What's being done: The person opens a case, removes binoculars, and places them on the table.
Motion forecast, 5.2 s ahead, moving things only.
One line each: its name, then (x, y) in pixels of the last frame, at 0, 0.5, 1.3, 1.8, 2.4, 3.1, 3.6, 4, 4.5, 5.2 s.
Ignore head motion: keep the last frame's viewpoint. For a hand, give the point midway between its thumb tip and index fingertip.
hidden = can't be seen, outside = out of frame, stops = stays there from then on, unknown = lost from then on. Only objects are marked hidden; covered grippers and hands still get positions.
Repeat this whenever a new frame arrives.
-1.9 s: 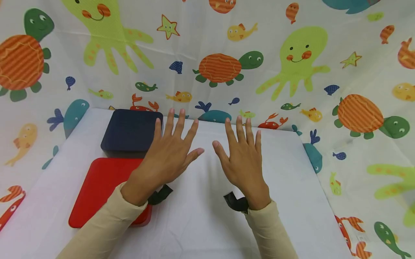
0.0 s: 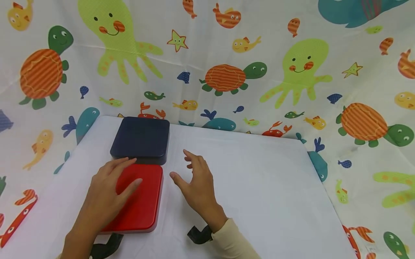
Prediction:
red square lid: (124, 196) (124, 196) (124, 197) (124, 196) (124, 195) (126, 195) (135, 195) (147, 195) (167, 193) (191, 197)
left hand: (134, 173) (117, 180) (97, 184) (96, 188) (97, 189) (99, 190) (110, 191) (124, 192) (146, 189) (170, 193)
right hand: (173, 162) (162, 171) (151, 183) (150, 186) (153, 189) (155, 187) (165, 186) (175, 187) (194, 188) (216, 194)

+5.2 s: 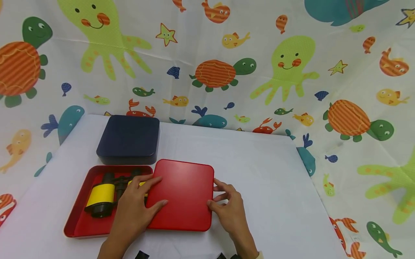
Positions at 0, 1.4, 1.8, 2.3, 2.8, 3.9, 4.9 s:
red square lid: (181, 194) (200, 196) stops
left hand: (160, 191) (182, 194) (182, 194) (182, 194) (181, 195) (178, 196) (119, 186)
right hand: (207, 191) (223, 192) (222, 194) (221, 195) (220, 195) (189, 176) (136, 182)

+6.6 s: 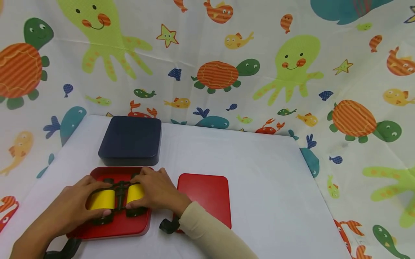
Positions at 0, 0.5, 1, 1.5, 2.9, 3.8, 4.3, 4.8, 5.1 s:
yellow and black binoculars: (121, 196) (121, 197) (120, 197) (118, 193) (164, 192) (197, 197) (212, 199) (226, 201) (234, 203)
left hand: (106, 200) (99, 204) (96, 208) (92, 204) (144, 201) (178, 204) (194, 204) (209, 205) (217, 205)
right hand: (123, 196) (128, 197) (129, 197) (129, 194) (177, 193) (209, 200) (225, 201) (238, 204) (246, 206)

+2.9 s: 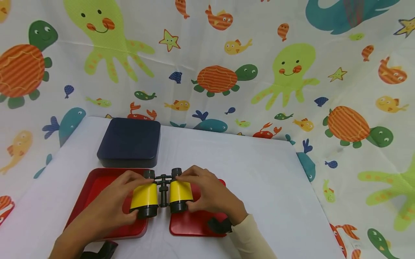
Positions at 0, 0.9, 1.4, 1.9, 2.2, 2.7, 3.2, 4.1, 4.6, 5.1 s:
yellow and black binoculars: (163, 192) (195, 198) (210, 200) (224, 202) (231, 204) (244, 206) (254, 210) (268, 212) stops
left hand: (143, 201) (177, 205) (193, 205) (208, 206) (215, 206) (229, 207) (241, 210) (255, 213) (255, 210) (242, 199)
right hand: (176, 193) (207, 201) (222, 202) (236, 206) (244, 208) (256, 210) (266, 214) (280, 218) (280, 216) (262, 200)

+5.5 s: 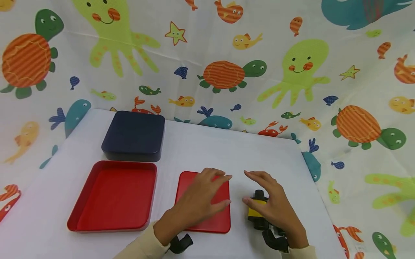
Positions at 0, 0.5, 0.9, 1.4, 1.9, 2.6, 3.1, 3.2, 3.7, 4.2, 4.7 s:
left hand: (228, 191) (197, 177) (172, 165) (146, 153) (126, 137) (112, 130) (111, 133) (112, 133) (112, 134) (111, 134) (115, 132)
right hand: (240, 186) (211, 162) (193, 149) (174, 142) (162, 135) (152, 132) (151, 134) (152, 134) (152, 135) (151, 135) (158, 131)

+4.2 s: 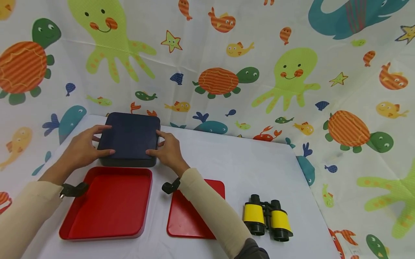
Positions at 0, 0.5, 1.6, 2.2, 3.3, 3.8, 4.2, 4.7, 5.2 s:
dark blue square lid: (130, 136) (133, 134) (177, 137) (191, 142) (197, 151) stops
left hand: (106, 139) (110, 137) (155, 140) (173, 144) (180, 152) (180, 152) (180, 153) (181, 151) (176, 139)
right hand: (146, 140) (153, 136) (192, 141) (207, 146) (211, 154) (210, 154) (209, 154) (209, 152) (196, 138)

